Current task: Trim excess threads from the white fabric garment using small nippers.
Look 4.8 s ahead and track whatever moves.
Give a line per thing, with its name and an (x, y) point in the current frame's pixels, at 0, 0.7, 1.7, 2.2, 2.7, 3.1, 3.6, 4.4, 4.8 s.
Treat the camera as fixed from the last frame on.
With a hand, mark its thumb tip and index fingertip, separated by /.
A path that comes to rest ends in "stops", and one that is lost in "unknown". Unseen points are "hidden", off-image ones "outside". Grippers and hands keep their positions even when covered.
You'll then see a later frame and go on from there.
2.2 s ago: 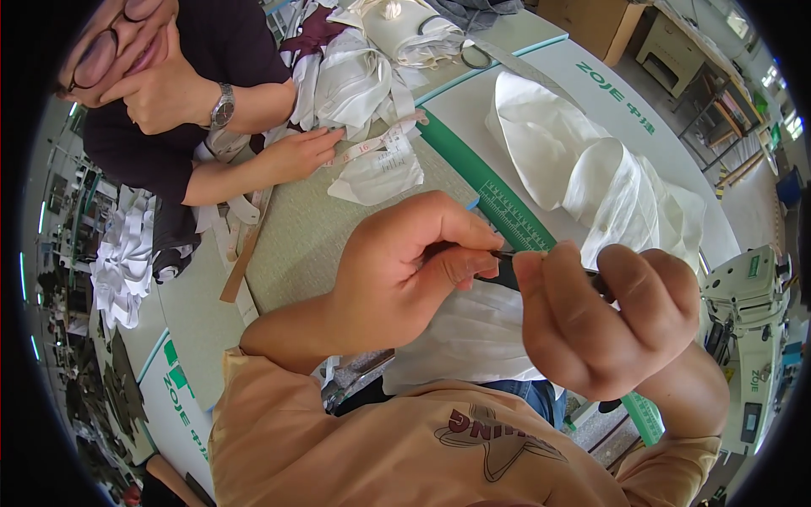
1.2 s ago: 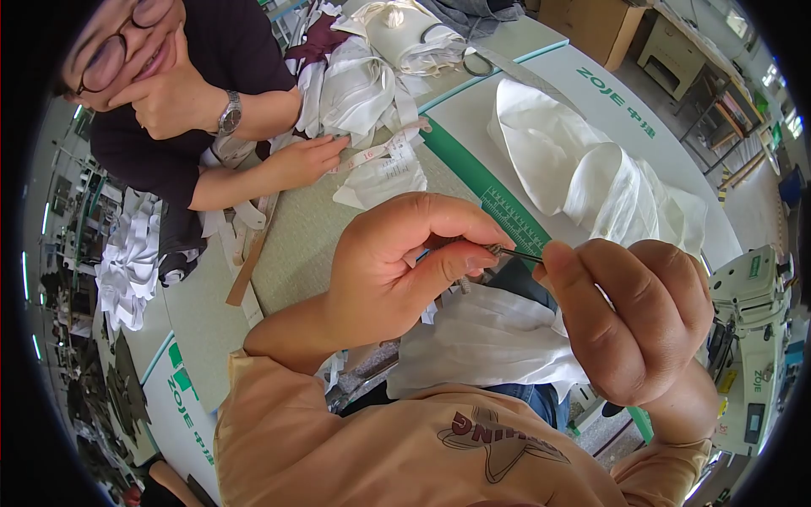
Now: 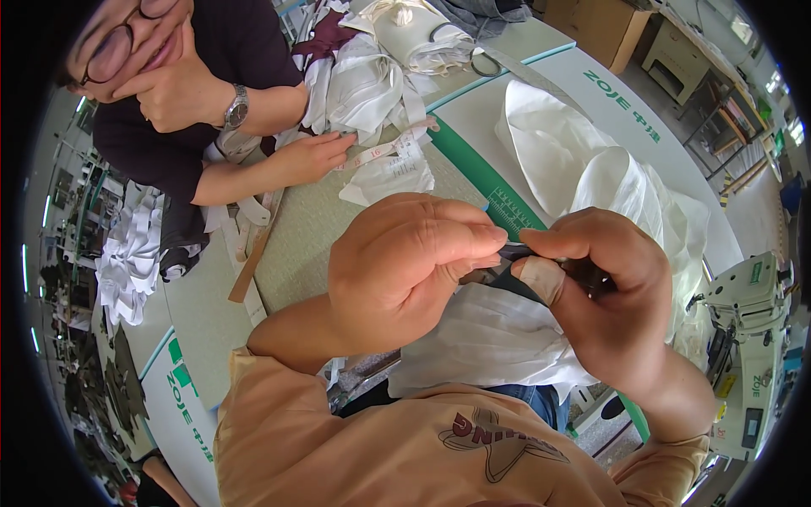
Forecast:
black thread nippers: (545, 255) (557, 247) (541, 244) (533, 246) (522, 249) (548, 266) (563, 257) (571, 246) (571, 228)
narrow grey fabric strip: (476, 283) (471, 284) (465, 284) (465, 287) hidden hidden hidden (459, 289) (445, 214)
left hand: (483, 246)/(491, 236) (479, 233)/(497, 211) (479, 235)/(497, 211) (482, 243)/(500, 219) (489, 247)/(496, 221) (481, 236)/(495, 229) (465, 236)/(484, 221) (469, 214)/(478, 191) (466, 224)/(468, 190)
right hand: (524, 279)/(538, 254) (577, 270)/(595, 230) (564, 272)/(578, 229) (562, 271)/(571, 233) (565, 267)/(563, 243) (554, 257)/(552, 254) (548, 239)/(547, 246) (513, 234)/(514, 206) (496, 232)/(498, 205)

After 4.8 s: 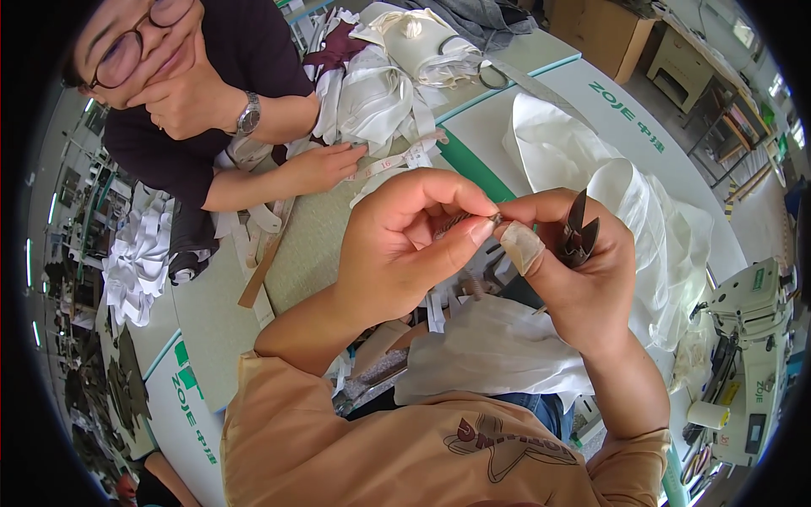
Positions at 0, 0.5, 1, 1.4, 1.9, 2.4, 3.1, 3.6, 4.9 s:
black thread nippers: (575, 238) (590, 271) (561, 267) (547, 265) (556, 266) (555, 273) (548, 178) (455, 133) (540, 252)
narrow grey fabric strip: (456, 226) (477, 228) (491, 242) (488, 252) hidden hidden (422, 255) (375, 195) (347, 193)
left hand: (476, 234)/(478, 202) (483, 253)/(485, 220) (472, 249)/(477, 235) (475, 252)/(486, 243) (475, 259)/(479, 252) (481, 265)/(486, 258) (444, 175)/(450, 158) (360, 131)/(370, 123) (305, 129)/(309, 131)
right hand: (504, 243)/(506, 217) (511, 263)/(516, 227) (552, 279)/(570, 251) (543, 278)/(566, 251) (536, 279)/(552, 249) (531, 284)/(554, 260) (495, 183)/(487, 169) (414, 146)/(406, 137) (508, 257)/(496, 248)

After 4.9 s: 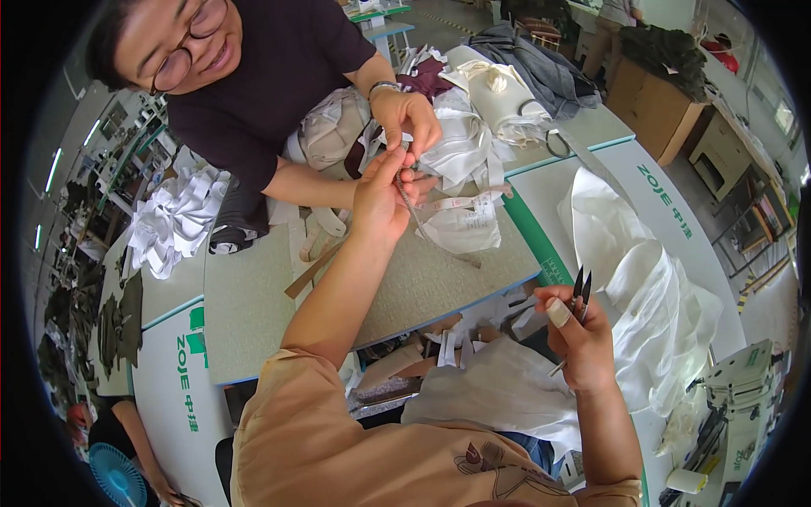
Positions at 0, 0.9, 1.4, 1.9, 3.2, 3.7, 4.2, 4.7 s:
black thread nippers: (578, 302) (603, 400) (613, 424) (615, 414) (628, 461) (660, 477) (672, 466) (672, 466)
narrow grey fabric strip: (416, 218) (450, 187) stops
left hand: (398, 151)/(400, 154) (454, 210)/(457, 186) (474, 241)/(457, 208) (486, 210)/(462, 180) (583, 309)/(578, 322) (595, 330)/(592, 331) (589, 323)/(590, 319) (626, 271)/(627, 266)
right hand: (552, 301)/(543, 293) (598, 399)/(580, 396) (604, 421)/(586, 424) (605, 412)/(586, 415) (624, 449)/(627, 445) (648, 487)/(671, 474) (668, 449)/(682, 436) (664, 359)/(667, 361)

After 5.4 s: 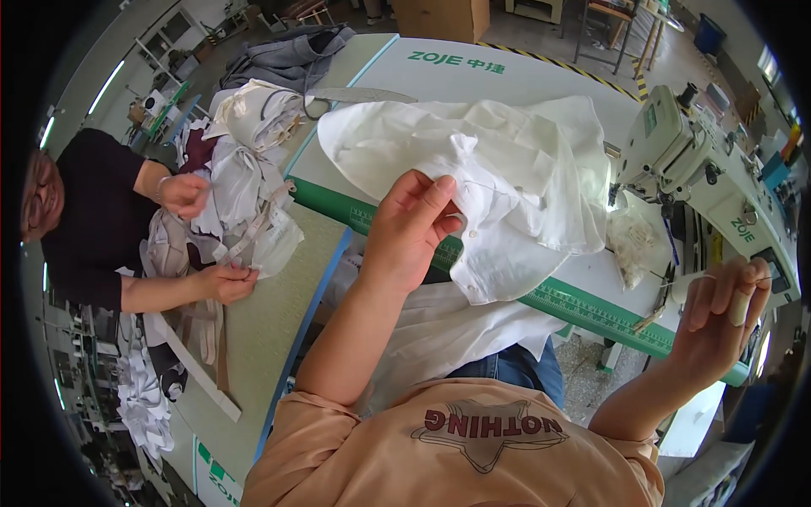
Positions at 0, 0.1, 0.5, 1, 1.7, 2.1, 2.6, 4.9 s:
needle with white thread: hidden hidden (765, 366) (627, 294) (621, 295) (621, 297) (655, 283) hidden
left hand: (440, 179)/(445, 180) (456, 186)/(459, 184) (490, 180)/(498, 163) (499, 252)/(477, 265) (630, 243)/(637, 239) (635, 243)/(634, 243) (582, 322)/(592, 317) (499, 259)/(496, 255)
right hand: (747, 281)/(742, 264) (772, 315)/(770, 297) unknown

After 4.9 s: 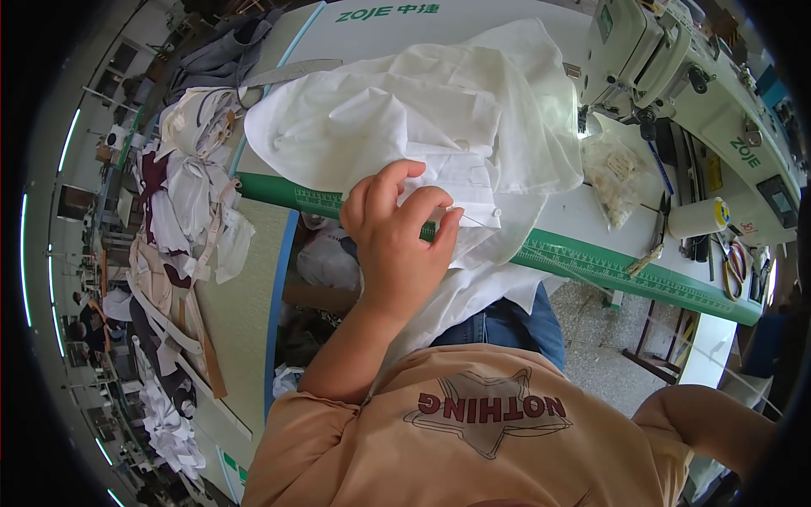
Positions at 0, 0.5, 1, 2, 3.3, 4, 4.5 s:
white button-up shirt: (431, 139) (427, 144) (430, 137) (416, 148) stops
needle with white thread: hidden hidden (620, 303) (483, 236) (481, 252) (482, 254) (484, 258)
small cream button: hidden (456, 216) (472, 221) (478, 232) (473, 247) stops
left hand: (451, 216)/(444, 213) (450, 270)/(438, 244) (450, 214)/(453, 188) (458, 229)/(459, 202) (451, 242)/(433, 177) (456, 240)/(452, 200) (452, 232)/(462, 198)

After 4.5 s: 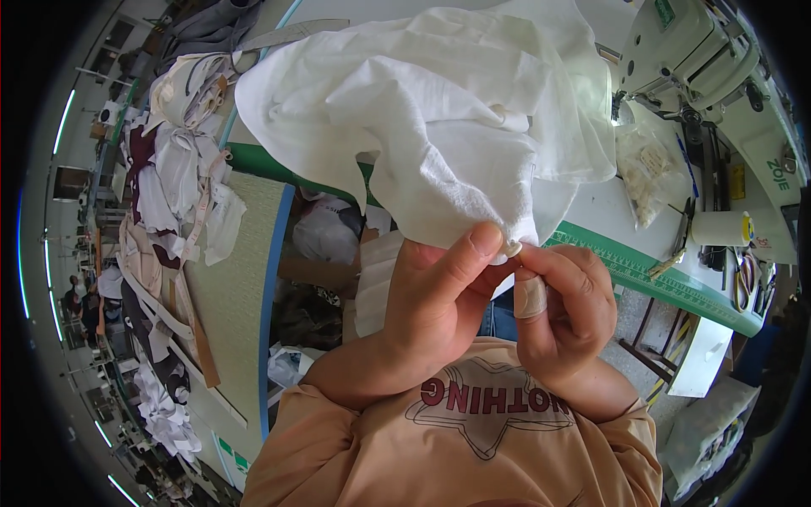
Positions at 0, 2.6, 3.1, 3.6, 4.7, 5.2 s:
white button-up shirt: (441, 127) (407, 140) (404, 142) (417, 137) (409, 135) (418, 120)
needle with white thread: (516, 259) hidden hidden (635, 288) (502, 232) hidden
small cream button: (513, 248) hidden hidden (494, 230) (496, 239) (474, 197)
left hand: (488, 230)/(496, 185) (487, 239)/(473, 168) (474, 248)/(465, 168) (474, 247)/(463, 169) (476, 251)/(478, 178) (435, 217)/(420, 157)

